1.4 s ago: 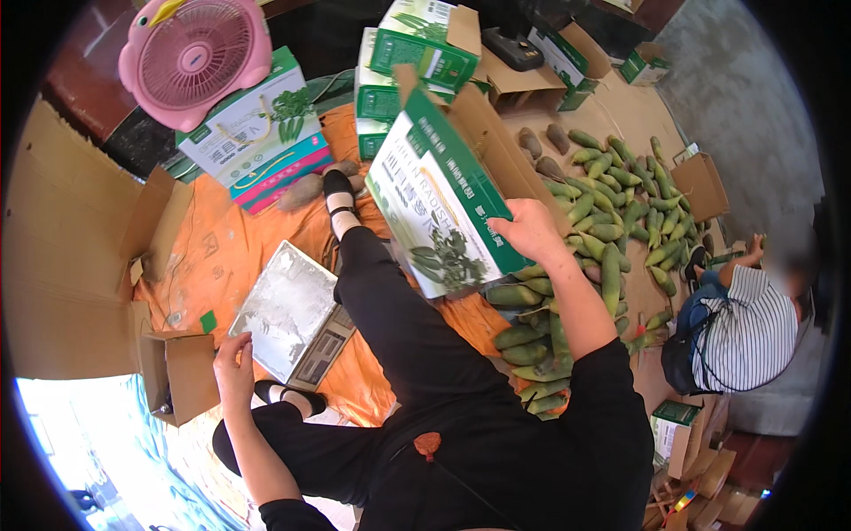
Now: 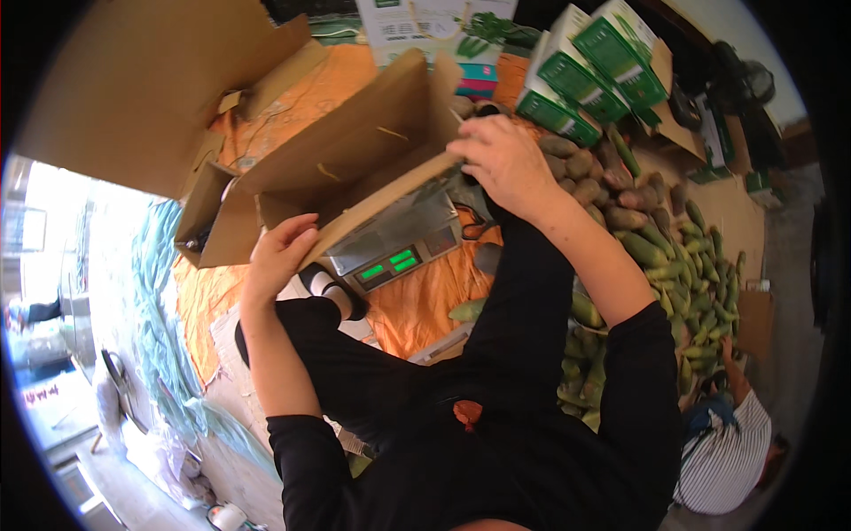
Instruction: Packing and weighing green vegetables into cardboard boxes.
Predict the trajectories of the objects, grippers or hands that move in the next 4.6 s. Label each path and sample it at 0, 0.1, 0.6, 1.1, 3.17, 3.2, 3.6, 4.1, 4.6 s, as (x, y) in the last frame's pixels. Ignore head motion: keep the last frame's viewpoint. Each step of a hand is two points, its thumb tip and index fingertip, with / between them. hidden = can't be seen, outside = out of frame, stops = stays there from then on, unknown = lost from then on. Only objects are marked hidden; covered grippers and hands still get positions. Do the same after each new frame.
green and white cardboard box: (348, 166) (365, 166) (356, 182) (354, 180) (370, 215) (372, 215) (368, 197) (363, 183) (372, 198)
green radish with long thin root: hidden hidden (628, 337) (631, 337) (427, 196) (428, 198) (377, 216) stops
left hand: (310, 232)/(310, 218) (313, 235)/(313, 217) (318, 230)/(318, 223) (311, 237)/(295, 205) (346, 271)/(317, 202) (343, 270)/(318, 199) (322, 256)/(293, 200) (319, 249)/(285, 199) (333, 264)/(287, 198)
right hand: (471, 164)/(462, 152) (512, 160)/(506, 139) (552, 320)/(551, 316) (600, 335)/(600, 327) (413, 204)/(416, 198) (410, 205)/(410, 202) (454, 120)/(437, 110) (599, 290)/(612, 279) (594, 318)/(610, 307)

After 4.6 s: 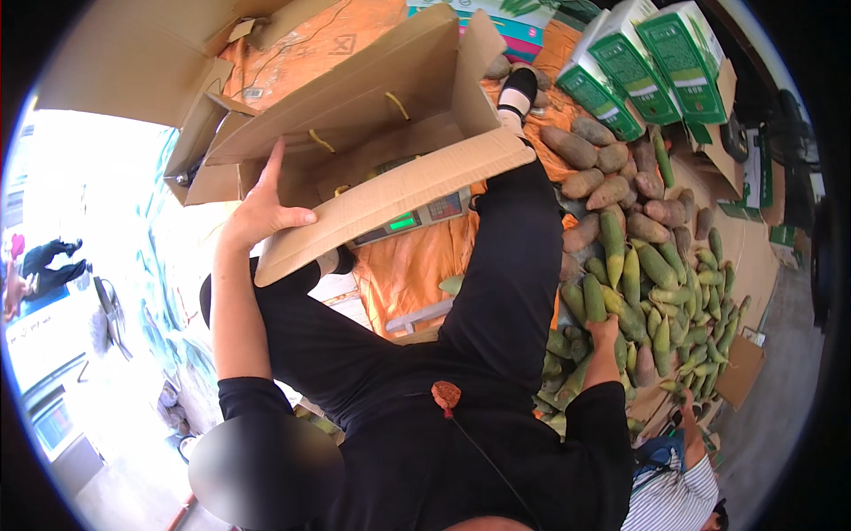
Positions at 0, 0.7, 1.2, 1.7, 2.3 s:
long green radish: (594, 300) (635, 171) (369, 150) (371, 172) hidden
right hand: (589, 322)/(607, 316) (644, 220)/(659, 182) (404, 152)/(378, 124) (487, 110)/(478, 84) (568, 298)/(574, 291)

